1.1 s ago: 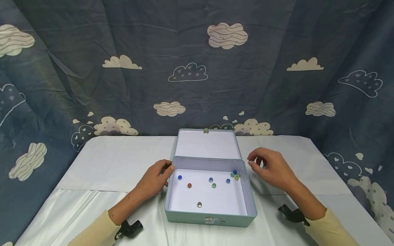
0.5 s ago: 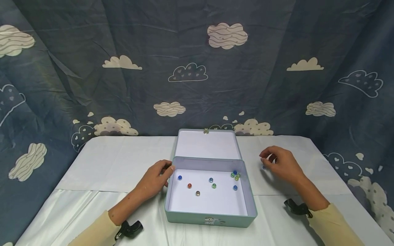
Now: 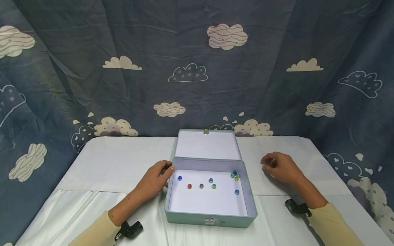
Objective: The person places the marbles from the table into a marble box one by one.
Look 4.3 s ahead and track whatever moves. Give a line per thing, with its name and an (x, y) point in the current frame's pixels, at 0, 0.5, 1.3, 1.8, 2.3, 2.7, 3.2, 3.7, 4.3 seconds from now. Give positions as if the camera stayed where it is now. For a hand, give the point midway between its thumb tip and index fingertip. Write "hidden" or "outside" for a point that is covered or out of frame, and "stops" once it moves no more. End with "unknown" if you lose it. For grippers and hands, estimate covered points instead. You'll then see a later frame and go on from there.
blue glass marble: (263, 167) (264, 167) (256, 162) (252, 162) (248, 167) (244, 174) (242, 182) (241, 185) hidden
right hand: (268, 164) (268, 167) (261, 162) (256, 163) (251, 167) (248, 176) (246, 183) (245, 185) (249, 169)

